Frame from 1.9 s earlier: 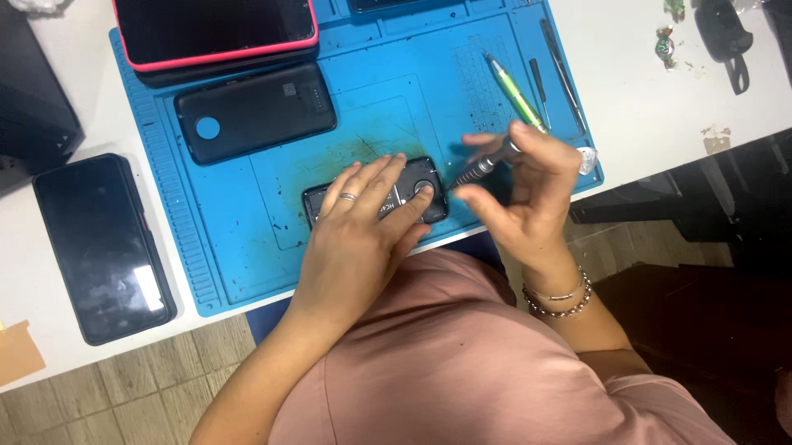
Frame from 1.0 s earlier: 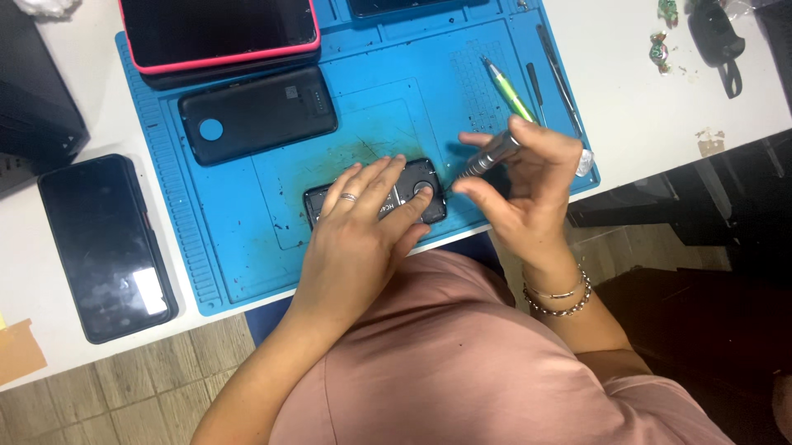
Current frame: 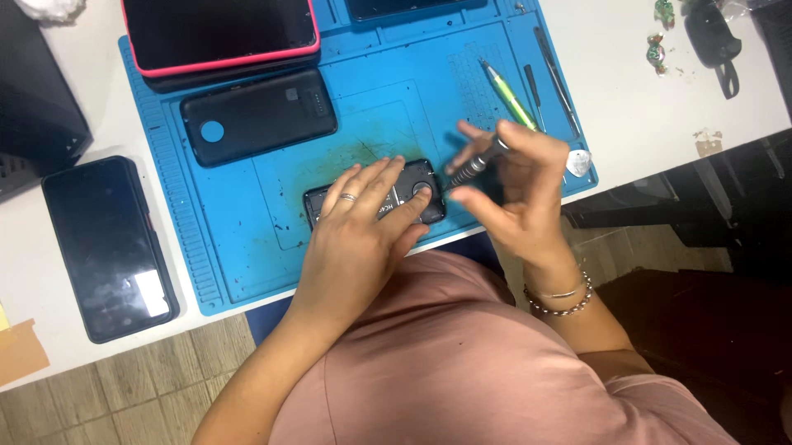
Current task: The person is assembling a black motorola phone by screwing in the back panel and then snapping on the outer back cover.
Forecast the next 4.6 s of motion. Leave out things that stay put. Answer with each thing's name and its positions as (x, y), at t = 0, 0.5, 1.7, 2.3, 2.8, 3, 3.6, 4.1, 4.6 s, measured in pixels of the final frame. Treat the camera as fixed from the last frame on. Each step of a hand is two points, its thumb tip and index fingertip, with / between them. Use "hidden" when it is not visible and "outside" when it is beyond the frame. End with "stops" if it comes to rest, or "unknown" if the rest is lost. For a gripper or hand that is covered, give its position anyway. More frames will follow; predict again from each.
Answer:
black Motorola phone: (376, 199) (379, 200) (380, 214) (381, 214) (402, 158) (442, 169) (473, 119) (532, 142) (539, 128)
black phone back cover: (259, 116) (259, 116) (259, 116) (259, 116) (259, 116) (259, 116) (264, 123) (286, 143) (275, 132)
silver precision screwdriver: (474, 164) (586, 100) (557, 85) (559, 96) stops
green screwdriver: (509, 96) (509, 96) (563, 68) (564, 89) stops
left hand: (424, 223)/(426, 193) (424, 225)/(427, 197) (311, 237)/(281, 193) (386, 246)/(373, 174) (406, 213)/(330, 110) (440, 236)/(367, 124) (271, 178)/(274, 174) (270, 172)/(258, 174) (255, 169)/(218, 132)
right hand: (450, 195)/(502, 128) (550, 110)/(696, 53) (562, 88)/(582, 94) (562, 82)/(582, 89) (448, 200)/(443, 149) (439, 238)/(436, 99) (464, 167)/(478, 83) (575, 182)/(485, 88) (576, 166)/(504, 88)

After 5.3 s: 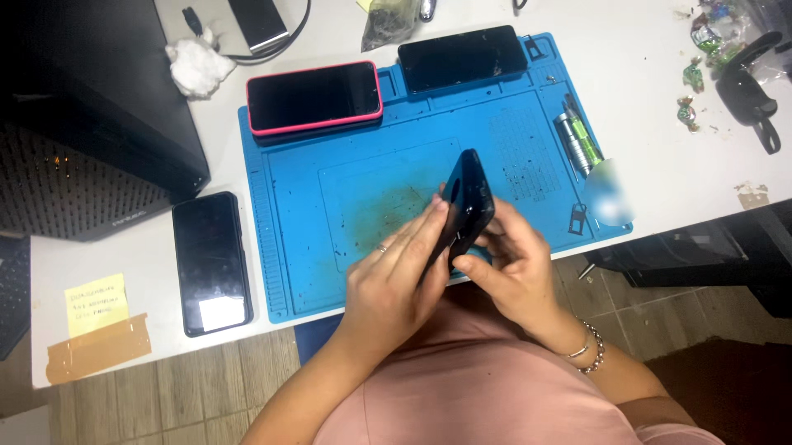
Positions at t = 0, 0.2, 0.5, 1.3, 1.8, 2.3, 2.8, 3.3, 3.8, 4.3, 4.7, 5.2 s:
black Motorola phone: (469, 210) (462, 214) (457, 224) (432, 261) (411, 261) (433, 269) (439, 253) (447, 270) (415, 240) (468, 268) (443, 255) (425, 269)
black phone back cover: (454, 210) (452, 211) (449, 222) (431, 257) (411, 257) (433, 267) (438, 251) (449, 273) (414, 240) (467, 269) (442, 259) (424, 271)
left hand: (447, 247)/(453, 207) (458, 274)/(451, 216) (427, 261)/(442, 224) (436, 273)/(434, 238) (386, 274)/(393, 246) (424, 286)/(425, 272) (413, 258)/(418, 244) (449, 276)/(453, 256) (449, 313)/(479, 285) (468, 276)/(464, 249) (419, 274)/(415, 245) (418, 277)/(426, 262)
right hand: (451, 262)/(470, 196) (439, 264)/(464, 197) (434, 267)/(473, 204) (455, 258)/(442, 238) (430, 265)/(420, 228) (453, 269)/(437, 248) (457, 247)/(450, 241) (463, 257)/(453, 251) (483, 257)/(456, 253) (470, 266)/(464, 254) (461, 262)/(477, 230) (451, 260)/(437, 242)

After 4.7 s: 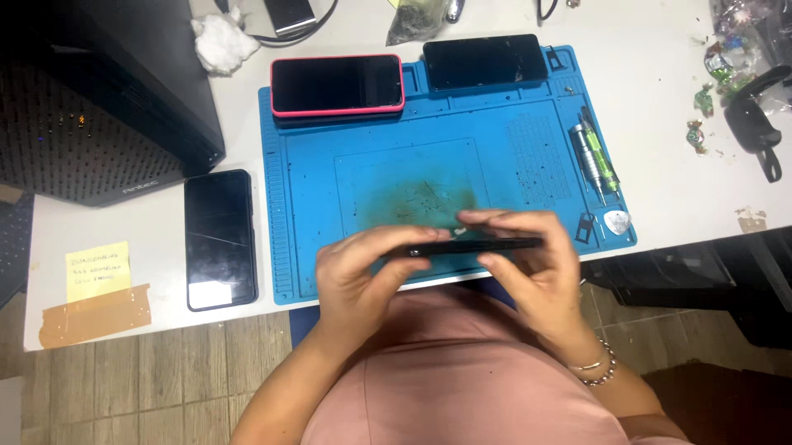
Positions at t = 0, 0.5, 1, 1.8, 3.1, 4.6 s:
black Motorola phone: (463, 246) (446, 258) (431, 253) (447, 257) (418, 217) (405, 224)
black phone back cover: (463, 248) (445, 260) (431, 255) (447, 259) (415, 219) (401, 229)
left hand: (437, 262)/(436, 234) (435, 265)/(445, 251) (429, 260)/(445, 245) (428, 257)/(424, 244) (459, 252)/(425, 164) (437, 255)/(410, 173)
right hand: (476, 256)/(493, 226) (470, 251)/(457, 233) (453, 250)/(434, 234) (466, 263)/(456, 232) (458, 257)/(453, 229) (463, 259)/(443, 230)

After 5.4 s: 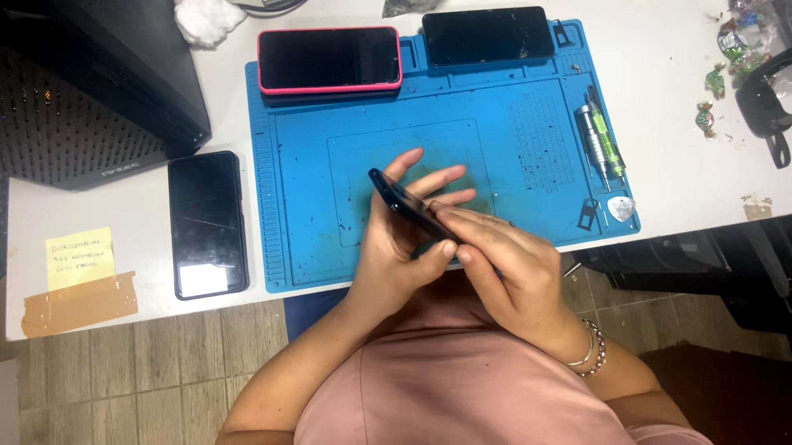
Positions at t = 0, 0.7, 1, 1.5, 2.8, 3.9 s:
black Motorola phone: (415, 210) (419, 206) (427, 196) (435, 197) (485, 168) (334, 117)
black phone back cover: (412, 214) (418, 209) (437, 187) (446, 190) hidden hidden
left hand: (455, 247)/(420, 155) (461, 234)/(416, 154) (460, 221)/(416, 153) (446, 205)/(429, 152) (457, 228)/(448, 200) (293, 93)/(294, 88)
right hand: (464, 246)/(444, 217) (472, 238)/(464, 210) (486, 209)/(478, 182) (493, 213)/(486, 184) (521, 174)/(497, 134) (502, 204)/(490, 180)

